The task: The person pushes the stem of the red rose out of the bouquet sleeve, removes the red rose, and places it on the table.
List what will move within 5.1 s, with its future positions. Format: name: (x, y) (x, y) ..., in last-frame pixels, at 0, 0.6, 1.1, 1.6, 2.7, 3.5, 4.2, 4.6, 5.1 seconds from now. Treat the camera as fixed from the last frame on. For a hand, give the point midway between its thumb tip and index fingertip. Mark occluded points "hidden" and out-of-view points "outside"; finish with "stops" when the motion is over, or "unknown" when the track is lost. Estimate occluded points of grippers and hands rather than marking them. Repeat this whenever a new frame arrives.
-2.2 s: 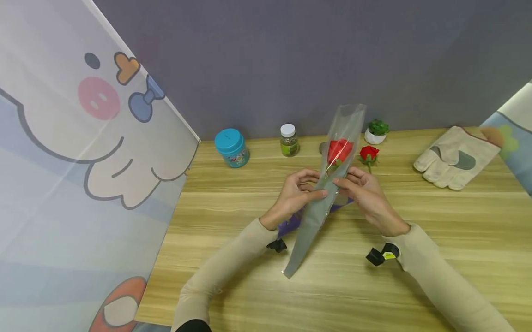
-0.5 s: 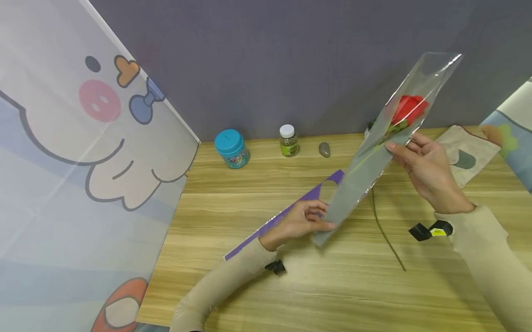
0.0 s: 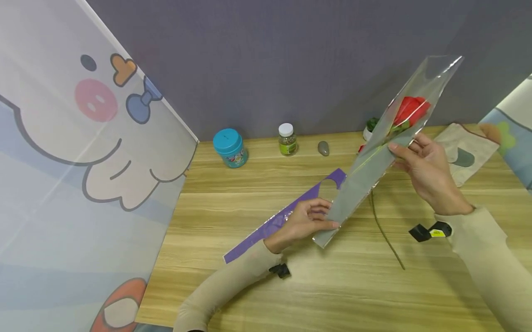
large red rose with leafy stem: (397, 131) (393, 134) (388, 135) (387, 137) (380, 137) (393, 134) (402, 129) (399, 129) (393, 126)
translucent gray bouquet sleeve: (382, 149) (377, 153) (376, 156) (375, 159) (369, 164) (374, 161) (380, 155) (378, 154) (376, 154)
left hand: (339, 221) (345, 221) (348, 221) (349, 221) (349, 221) (343, 226) (344, 228) (347, 215) (345, 212)
right hand: (400, 135) (393, 143) (386, 147) (382, 155) (371, 167) (378, 157) (389, 149) (387, 149) (375, 160)

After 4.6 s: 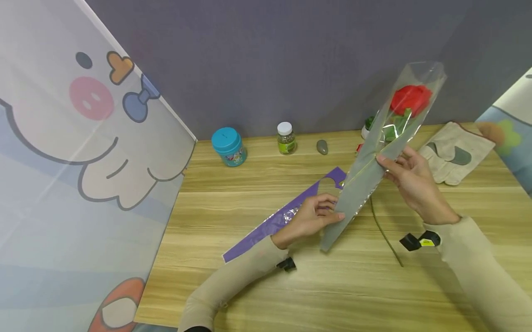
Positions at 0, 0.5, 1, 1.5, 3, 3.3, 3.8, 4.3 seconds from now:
large red rose with leafy stem: (398, 127) (393, 125) (389, 125) (385, 119) (404, 107) (406, 112) (404, 111) (396, 112)
translucent gray bouquet sleeve: (377, 153) (375, 152) (371, 155) (364, 155) (372, 152) (374, 157) (376, 153) (369, 156)
left hand: (346, 214) (344, 212) (344, 211) (344, 206) (340, 211) (341, 217) (344, 198) (349, 189)
right hand: (386, 148) (375, 158) (369, 163) (359, 169) (368, 162) (379, 155) (379, 152) (373, 155)

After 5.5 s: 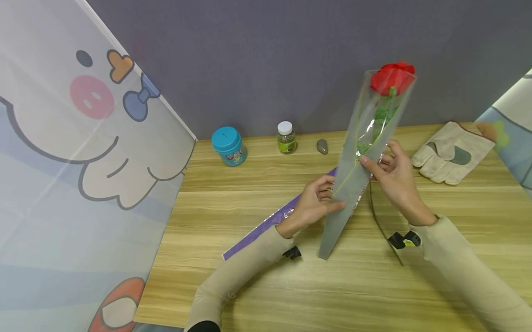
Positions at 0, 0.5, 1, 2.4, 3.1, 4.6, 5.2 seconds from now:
translucent gray bouquet sleeve: (362, 159) (360, 163) (357, 168) (349, 176) (355, 172) (348, 178) (348, 179)
left hand: (347, 196) (347, 197) (347, 195) (343, 198) (344, 209) (346, 191) (346, 191)
right hand: (371, 149) (368, 153) (365, 160) (355, 174) (369, 152) (363, 155) (362, 155)

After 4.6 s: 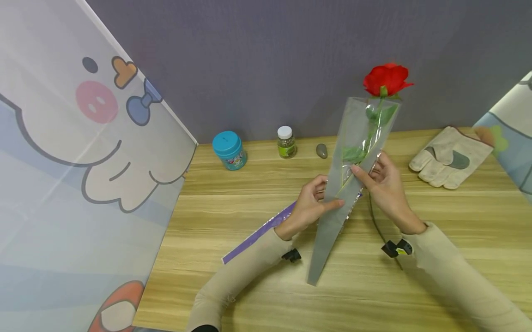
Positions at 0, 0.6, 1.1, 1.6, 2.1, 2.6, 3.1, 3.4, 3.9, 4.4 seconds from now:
large red rose with leafy stem: (376, 120) (375, 120) (370, 118) (373, 117) (381, 111) (378, 119) (383, 120) (376, 123) (377, 131) (377, 138)
translucent gray bouquet sleeve: (347, 182) (346, 182) (344, 185) (342, 185) (347, 185) (341, 186) (338, 186) (334, 187) (331, 192) (332, 197)
left hand: (345, 194) (344, 194) (344, 192) (341, 190) (345, 197) (342, 187) (337, 190) (333, 192) (334, 197) (336, 202)
right hand: (361, 159) (360, 158) (356, 166) (353, 171) (359, 162) (353, 168) (360, 166) (387, 143) (399, 118) (392, 124)

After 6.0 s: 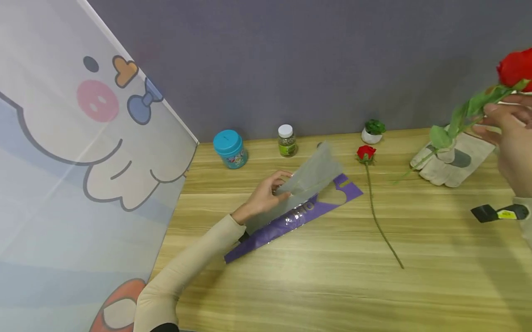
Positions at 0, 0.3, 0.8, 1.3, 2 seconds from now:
large red rose with leafy stem: hidden (461, 130) (423, 181) (397, 193) (392, 203)

